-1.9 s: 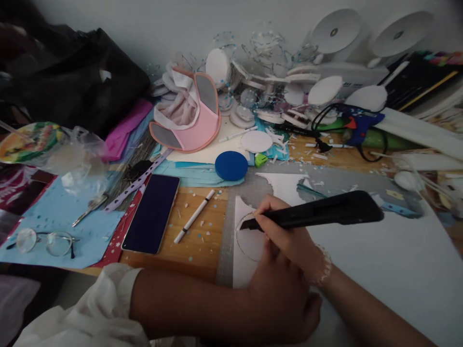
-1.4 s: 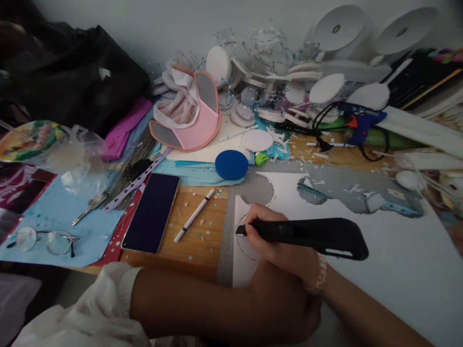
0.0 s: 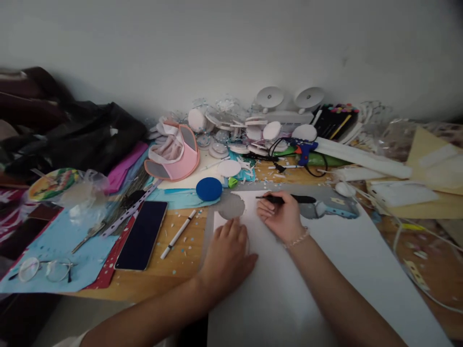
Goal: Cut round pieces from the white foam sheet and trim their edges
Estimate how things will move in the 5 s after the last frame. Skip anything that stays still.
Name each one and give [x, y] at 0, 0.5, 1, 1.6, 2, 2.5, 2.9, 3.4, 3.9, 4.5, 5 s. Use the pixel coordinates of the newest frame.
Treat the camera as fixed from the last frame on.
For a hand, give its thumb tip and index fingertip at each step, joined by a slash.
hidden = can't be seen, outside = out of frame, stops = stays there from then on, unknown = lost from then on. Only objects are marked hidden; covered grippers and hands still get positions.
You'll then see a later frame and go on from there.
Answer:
black utility knife: [288, 199] [298, 203] [297, 201] [298, 202] [343, 258] [277, 318] [266, 308] [252, 319] [257, 317] [301, 228] [303, 226]
white foam disc: [228, 245] [236, 243] [243, 242] [238, 253] [233, 254] [231, 252] [228, 250] [230, 252] [230, 250] [233, 252] [235, 252]
left hand: [254, 255]/[246, 228] [254, 253]/[250, 241] [254, 249]/[250, 241] [253, 240]/[244, 250] [251, 244]/[252, 245] [247, 246]/[251, 241] [247, 245]/[251, 240] [247, 245]/[250, 241] [246, 245]/[249, 241] [256, 237]/[244, 244] [248, 254]/[247, 224]
right hand: [271, 194]/[271, 198] [276, 193]/[278, 195] [274, 192]/[276, 194] [276, 191]/[277, 197] [284, 234]/[287, 220] [238, 285]/[230, 285] [231, 276]/[227, 273] [227, 284]/[223, 284] [234, 290]/[232, 294] [289, 226]/[287, 222] [288, 224]/[287, 220]

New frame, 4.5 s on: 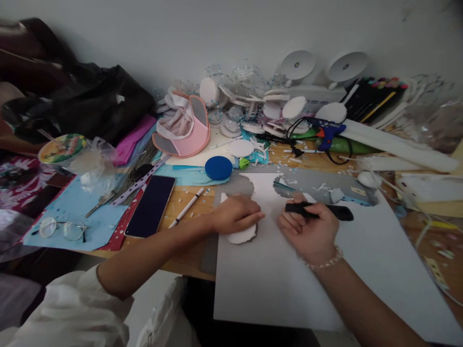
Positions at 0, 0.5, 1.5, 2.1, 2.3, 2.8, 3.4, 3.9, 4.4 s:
black utility knife: [318, 211] [320, 209] [320, 206] [308, 216] [308, 214] [307, 210] [299, 211] [311, 273] [287, 245]
white foam disc: [240, 229] [243, 229] [221, 198] [233, 226] [234, 225] [235, 249] [186, 236] [184, 249] [208, 239]
left hand: [265, 217]/[251, 224] [256, 232]/[257, 203] [216, 203]/[220, 201] [221, 265]/[235, 242] [242, 248]/[237, 218] [231, 273]/[244, 244] [189, 218]/[204, 211] [179, 219]/[206, 224] [208, 239]/[209, 215]
right hand: [304, 209]/[302, 204] [303, 206]/[302, 202] [296, 204]/[294, 199] [268, 197]/[272, 194] [266, 197]/[270, 196] [270, 195]/[273, 195] [261, 194]/[262, 193] [295, 233]/[282, 233] [280, 215]/[267, 212]

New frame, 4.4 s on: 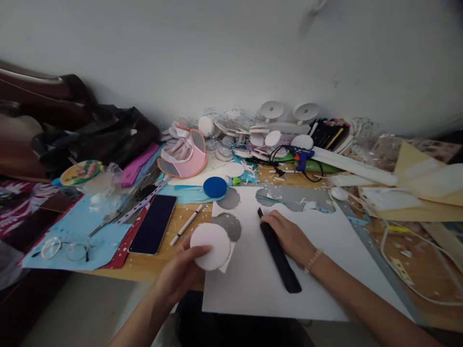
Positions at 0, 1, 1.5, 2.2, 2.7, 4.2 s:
black utility knife: [278, 253] [281, 234] [268, 186] [259, 221] stops
white foam disc: [211, 246] [222, 231] [236, 204] [236, 211] [238, 214] [241, 220]
left hand: [210, 245]/[210, 226] [227, 246]/[232, 216] [243, 216]/[245, 188] [244, 230]/[237, 197] [245, 233]/[241, 203] [248, 240]/[245, 200]
right hand: [270, 226]/[259, 223] [277, 227]/[266, 216] [269, 195]/[268, 185] [253, 226]/[256, 219] stops

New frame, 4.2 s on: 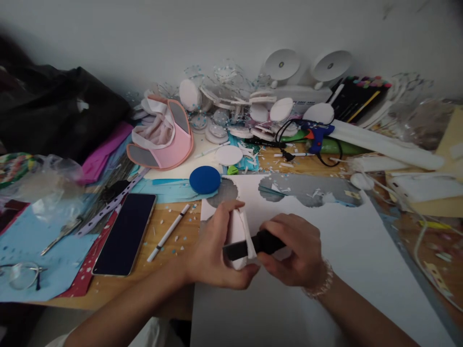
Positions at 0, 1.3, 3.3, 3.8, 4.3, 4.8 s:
black utility knife: [266, 242] [269, 244] [271, 251] [307, 196] [267, 247] [287, 226]
white foam disc: [238, 237] [239, 245] [229, 239] [228, 231] [230, 229] [232, 228]
left hand: [247, 265]/[243, 207] [238, 270]/[245, 225] [227, 209]/[241, 232] [224, 199]/[263, 233] unknown
right hand: [257, 253]/[261, 236] [258, 256]/[262, 236] [262, 232]/[256, 232] [298, 196]/[304, 179] [260, 227]/[258, 230] [274, 231]/[281, 228]

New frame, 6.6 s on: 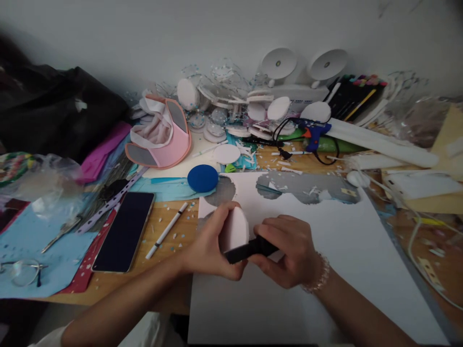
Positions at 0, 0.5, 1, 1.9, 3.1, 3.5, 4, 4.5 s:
black utility knife: [262, 246] [260, 247] [276, 235] [277, 243] [269, 243] [274, 247] [259, 247] [255, 250]
white foam disc: [235, 232] [232, 233] [229, 233] [226, 230] [231, 225] [235, 242] [233, 233] [236, 238]
right hand: [249, 256]/[258, 244] [248, 259]/[258, 248] [259, 238]/[263, 220] [273, 228]/[272, 232] [253, 234]/[258, 229] [257, 239]/[259, 231] [243, 254]/[258, 247] [241, 256]/[255, 249]

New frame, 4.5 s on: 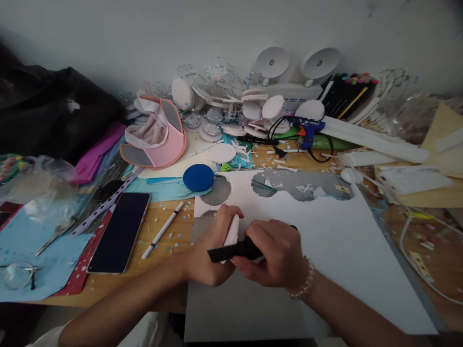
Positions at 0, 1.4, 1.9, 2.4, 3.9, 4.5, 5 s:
black utility knife: [250, 248] [314, 190] [320, 183] [291, 205] [298, 233] stops
white foam disc: [231, 236] [214, 233] [161, 310] outside hidden hidden [178, 255]
large white foam sheet: [289, 259] [289, 259] [286, 270] [300, 283] [245, 252] stops
blue hot glue gun: [309, 129] [309, 129] [309, 129] [309, 129] [309, 129] [307, 122] [330, 109]
left hand: [230, 260]/[244, 220] [200, 195]/[247, 217] [154, 311]/[198, 266] outside unknown
right hand: [234, 254]/[250, 247] [293, 187]/[299, 195] [305, 181]/[304, 178] [289, 217]/[289, 207] [281, 169]/[279, 163] [293, 121]/[304, 114] [310, 117]/[314, 116]

